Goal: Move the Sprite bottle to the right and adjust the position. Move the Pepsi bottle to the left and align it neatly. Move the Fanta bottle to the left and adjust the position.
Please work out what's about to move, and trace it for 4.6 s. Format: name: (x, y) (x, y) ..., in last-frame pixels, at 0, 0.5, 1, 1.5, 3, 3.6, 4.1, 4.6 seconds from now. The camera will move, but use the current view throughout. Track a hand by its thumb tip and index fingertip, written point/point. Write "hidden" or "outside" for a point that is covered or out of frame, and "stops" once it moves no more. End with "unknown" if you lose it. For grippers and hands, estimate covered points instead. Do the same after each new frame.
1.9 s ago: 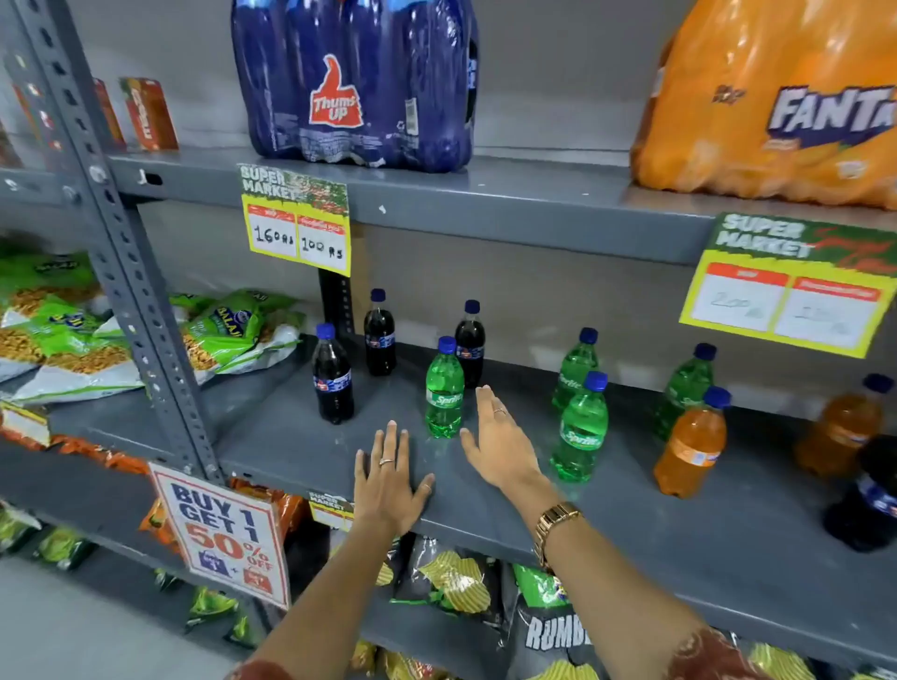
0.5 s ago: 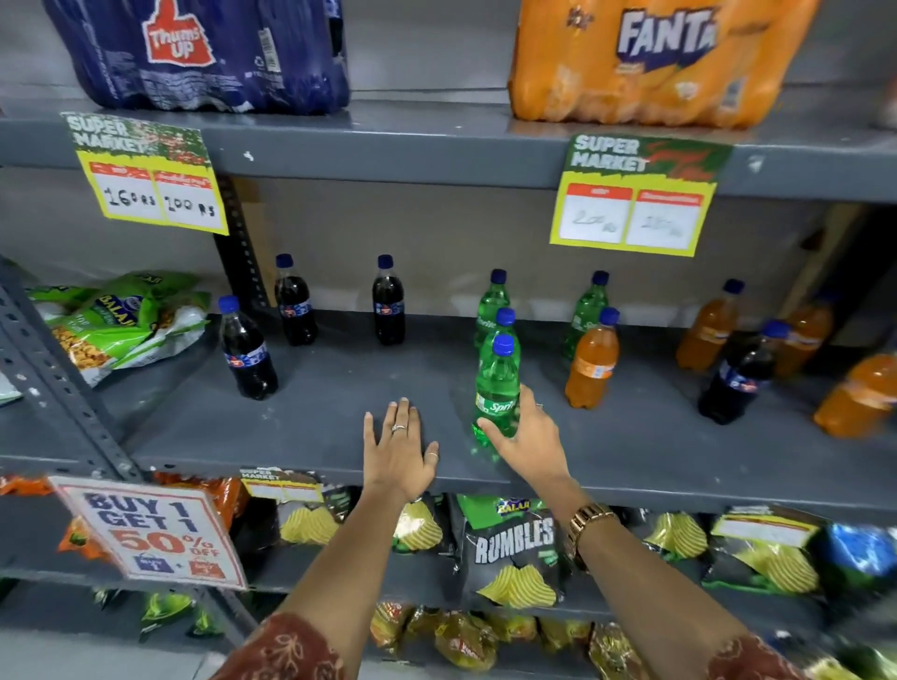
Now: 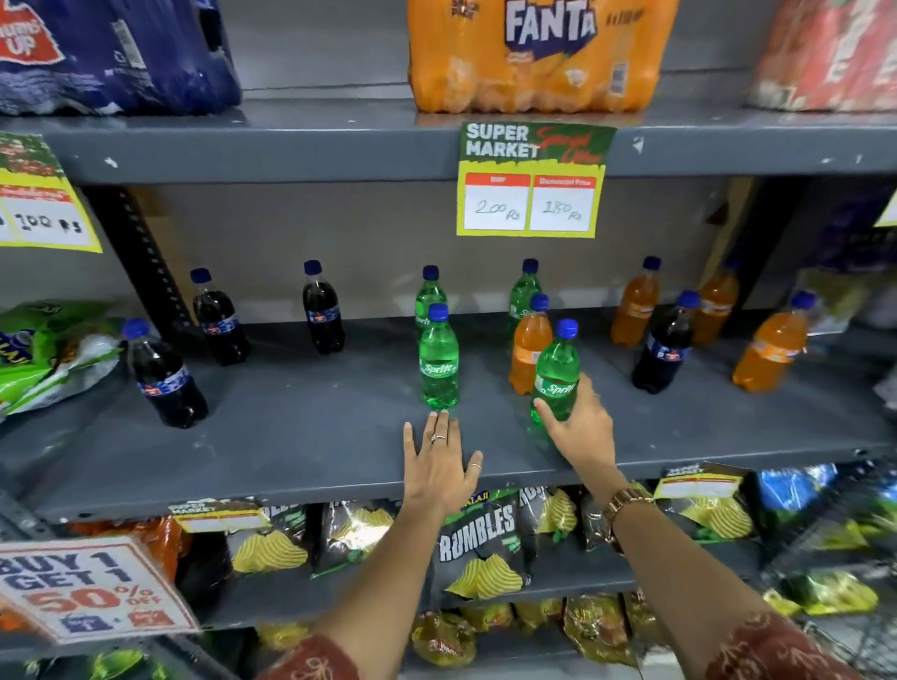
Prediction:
green Sprite bottle: (556, 376) (582, 351) stops
dark Pepsi bottle: (666, 345) (666, 345) (666, 345) (662, 342) (356, 374) (302, 360) stops
left hand: (480, 446)/(453, 410) (520, 440)/(494, 406) (531, 440)/(496, 405) (531, 441)/(496, 406) (322, 459)/(279, 418) (313, 456)/(274, 417) (313, 458)/(275, 419) (387, 458)/(353, 422)
right hand: (540, 400)/(570, 377) (569, 377)/(593, 354) (631, 369)/(647, 360) (641, 373)/(682, 354) (337, 410)/(371, 388) (284, 398)/(323, 376) (331, 410)/(338, 384) (451, 389)/(452, 378)

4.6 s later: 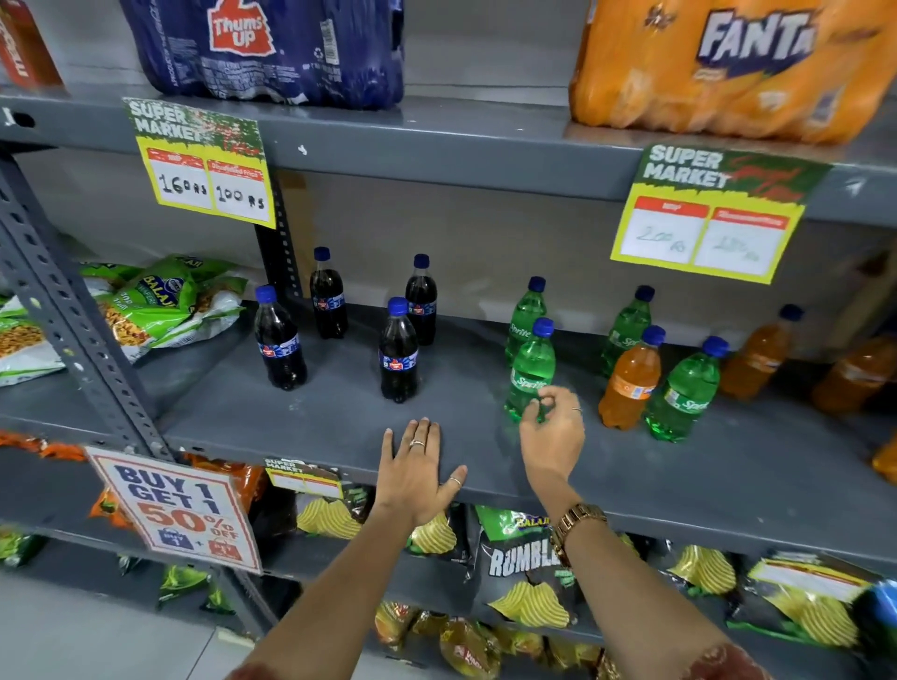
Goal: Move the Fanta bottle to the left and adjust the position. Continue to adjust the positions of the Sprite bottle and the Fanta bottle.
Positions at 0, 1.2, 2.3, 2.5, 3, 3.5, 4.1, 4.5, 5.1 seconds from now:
green Sprite bottle: (685, 393) (685, 393) (685, 393) (685, 393) (685, 393) (686, 391) (649, 386) stops
orange Fanta bottle: (631, 381) (627, 381) (802, 416) (803, 409) (813, 407) stops
left hand: (466, 462)/(437, 418) (565, 475)/(536, 433) (680, 490)/(652, 445) (679, 489)/(653, 445) (673, 490)/(639, 442) (652, 497)/(596, 436) (638, 492)/(593, 436) (642, 492)/(592, 437) (719, 509)/(678, 457)
right hand: (541, 407)/(544, 396) (608, 419)/(641, 400) (769, 444)/(815, 437) (770, 437)/(819, 431) (755, 426)/(783, 431) (665, 437)/(682, 403) (624, 427)/(649, 399) (639, 435)/(667, 403) (772, 448)/(834, 448)

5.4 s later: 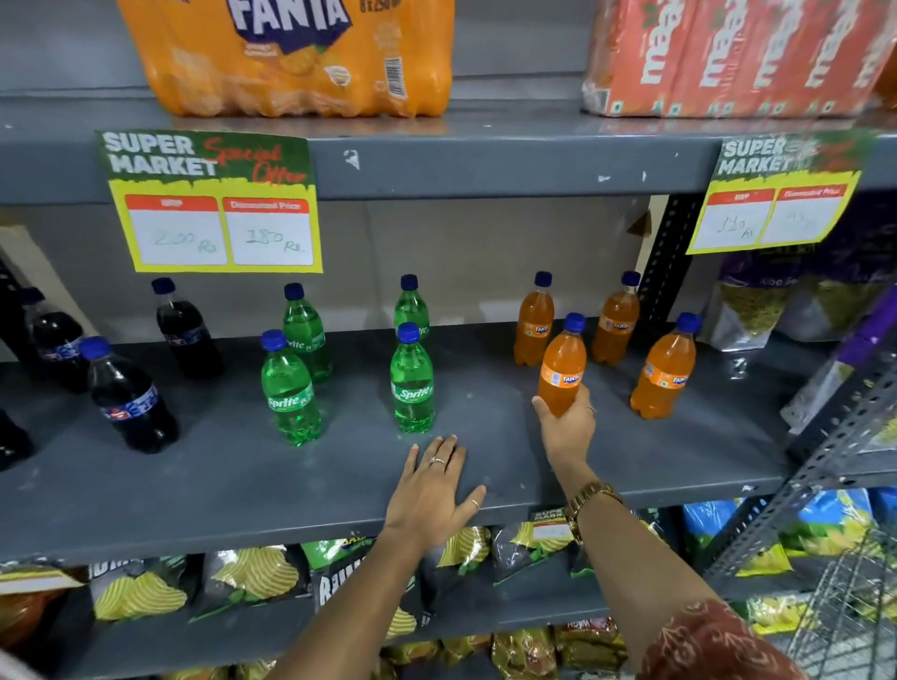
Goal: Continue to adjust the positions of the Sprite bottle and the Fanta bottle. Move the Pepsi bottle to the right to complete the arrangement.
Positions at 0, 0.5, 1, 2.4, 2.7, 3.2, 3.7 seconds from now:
left hand: (482, 486)/(462, 438) (485, 484)/(462, 438) (454, 494)/(427, 442) (325, 513)/(290, 449) (244, 518)/(209, 457) (124, 529)/(72, 474) (95, 531)/(70, 473)
right hand: (537, 398)/(572, 384) (536, 406)/(587, 386) (501, 430)/(506, 423) (382, 432)/(385, 428) (312, 444)/(311, 439) (165, 466)/(192, 425) (122, 450)/(158, 413)

